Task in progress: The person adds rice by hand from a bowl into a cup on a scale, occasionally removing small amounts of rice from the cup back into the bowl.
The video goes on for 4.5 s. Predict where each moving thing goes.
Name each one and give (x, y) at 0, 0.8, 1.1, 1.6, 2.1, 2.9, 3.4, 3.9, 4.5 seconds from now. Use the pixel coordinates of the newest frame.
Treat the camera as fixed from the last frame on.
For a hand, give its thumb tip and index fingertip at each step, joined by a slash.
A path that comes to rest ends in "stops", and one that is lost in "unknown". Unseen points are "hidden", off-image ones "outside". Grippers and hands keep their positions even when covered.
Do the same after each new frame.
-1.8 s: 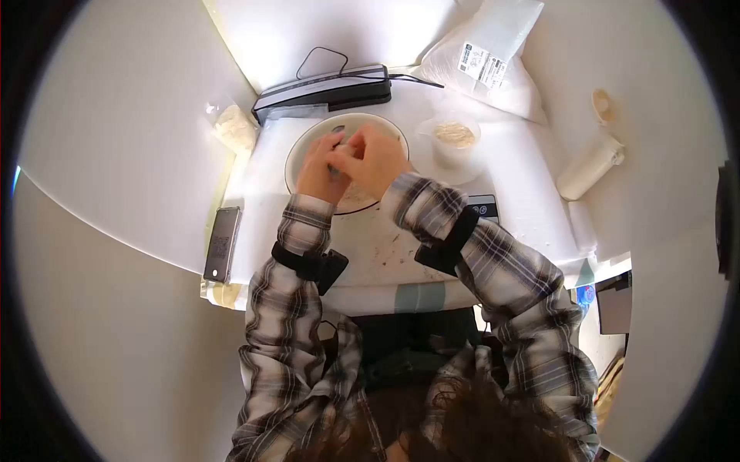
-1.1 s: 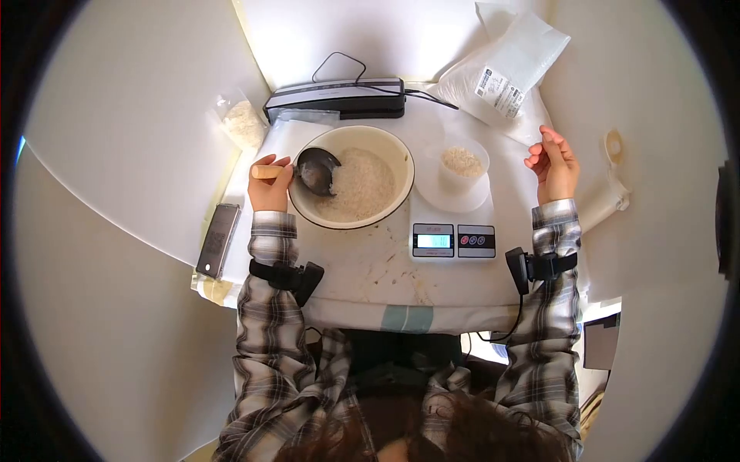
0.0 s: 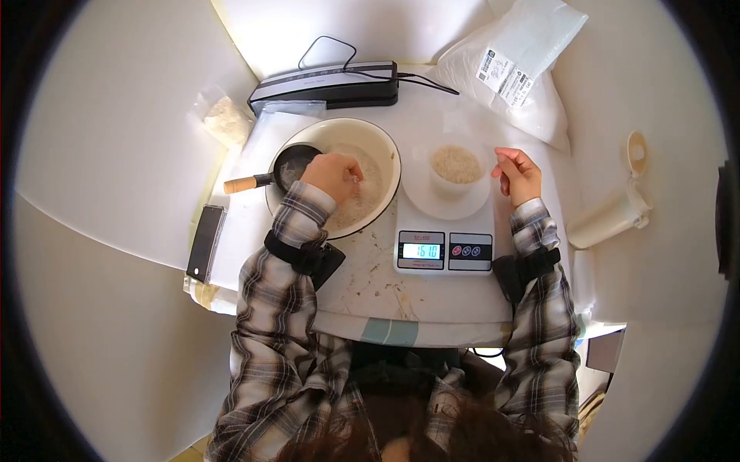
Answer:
left hand: (357, 185)/(354, 175) (394, 162)/(391, 159) (378, 159)/(377, 158) (359, 194)/(365, 177) (331, 188)/(343, 173) (349, 185)/(348, 176) (344, 172)/(345, 168) (408, 151)/(408, 148) (466, 147)/(468, 144)
right hand: (500, 156)/(496, 152) (487, 171)/(482, 153) (492, 181)/(479, 149) (495, 178)/(492, 142) (500, 185)/(488, 175) (498, 185)/(488, 175) stops

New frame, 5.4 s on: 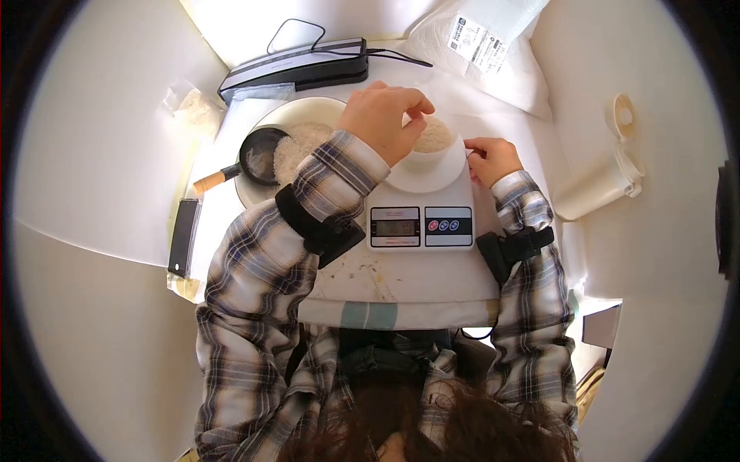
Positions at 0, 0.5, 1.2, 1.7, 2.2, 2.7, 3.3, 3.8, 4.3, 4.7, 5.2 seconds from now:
left hand: (422, 124)/(421, 113) (325, 147)/(320, 142) (329, 191)/(328, 190) (316, 188)/(307, 184) (302, 171)/(296, 155) (289, 151)/(289, 148) (306, 126)/(304, 124) (407, 116)/(409, 113) stops
right hand: (473, 154)/(465, 147) (471, 154)/(461, 145) (469, 157)/(460, 143) (459, 161)/(451, 148) stops

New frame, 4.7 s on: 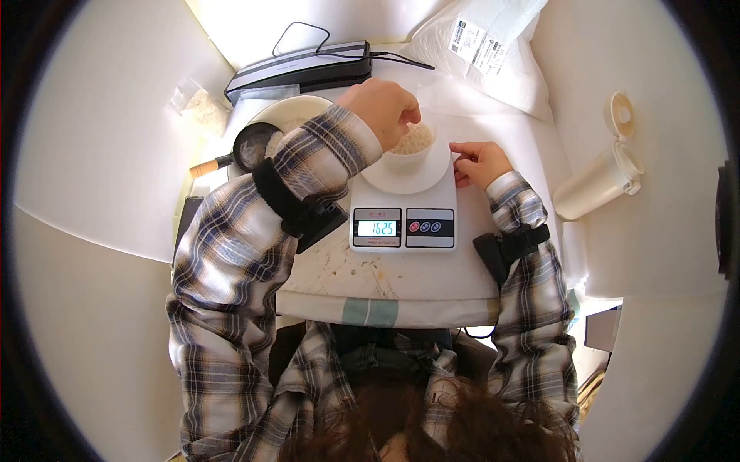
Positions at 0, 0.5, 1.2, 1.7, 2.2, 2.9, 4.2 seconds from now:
left hand: (406, 122)/(409, 116) (408, 120)/(412, 114) (309, 142)/(305, 128) (300, 181)/(305, 159) (291, 150)/(295, 146) (290, 152)/(293, 148) (400, 116)/(417, 115)

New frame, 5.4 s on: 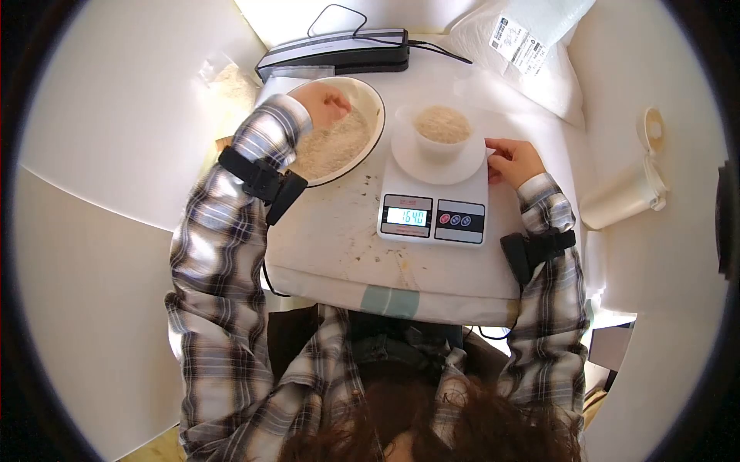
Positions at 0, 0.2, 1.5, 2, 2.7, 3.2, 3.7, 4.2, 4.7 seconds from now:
left hand: (345, 116)/(346, 110) (350, 140)/(349, 128) (374, 103)/(374, 98) (443, 109)/(454, 109) (446, 99)/(450, 100) (446, 107)/(448, 101) (449, 107)/(452, 99) (440, 106)/(455, 106) (453, 98)/(449, 94)

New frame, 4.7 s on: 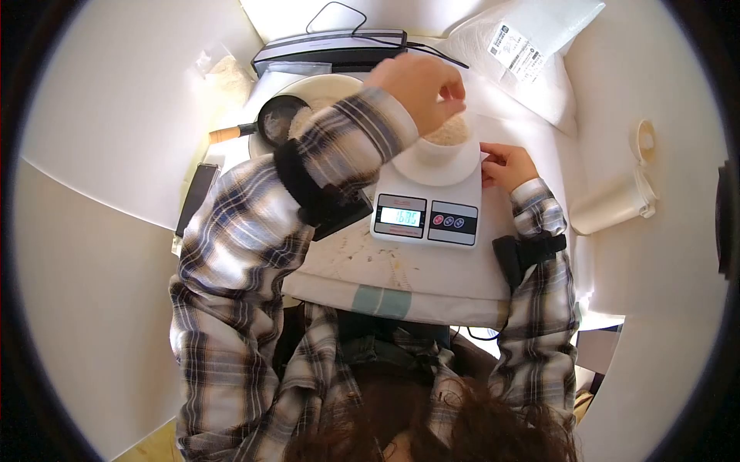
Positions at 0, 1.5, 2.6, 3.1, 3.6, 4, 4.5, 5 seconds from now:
left hand: (455, 101)/(451, 97) (327, 129)/(328, 126) (450, 114)/(452, 110) (449, 111)/(451, 109) (441, 113)/(453, 106) (443, 106)/(450, 106) (448, 98)/(452, 97) (445, 110)/(456, 98)

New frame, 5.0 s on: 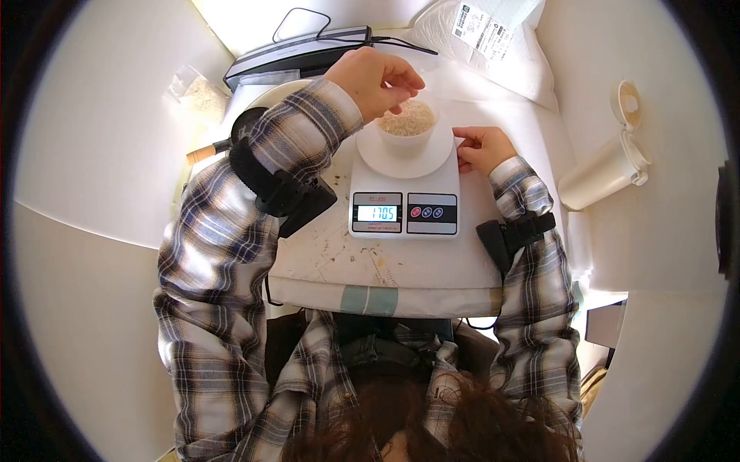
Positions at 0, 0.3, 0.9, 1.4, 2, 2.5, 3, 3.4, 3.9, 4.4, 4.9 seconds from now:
left hand: (403, 100)/(415, 85) (401, 94)/(412, 86) (320, 141)/(322, 133) (301, 140)/(303, 136) (315, 103)/(316, 101) (413, 106)/(412, 102) (412, 106)/(417, 103) (404, 99)/(413, 98) (410, 89)/(407, 91) (399, 99)/(406, 91) (386, 74)/(385, 70)

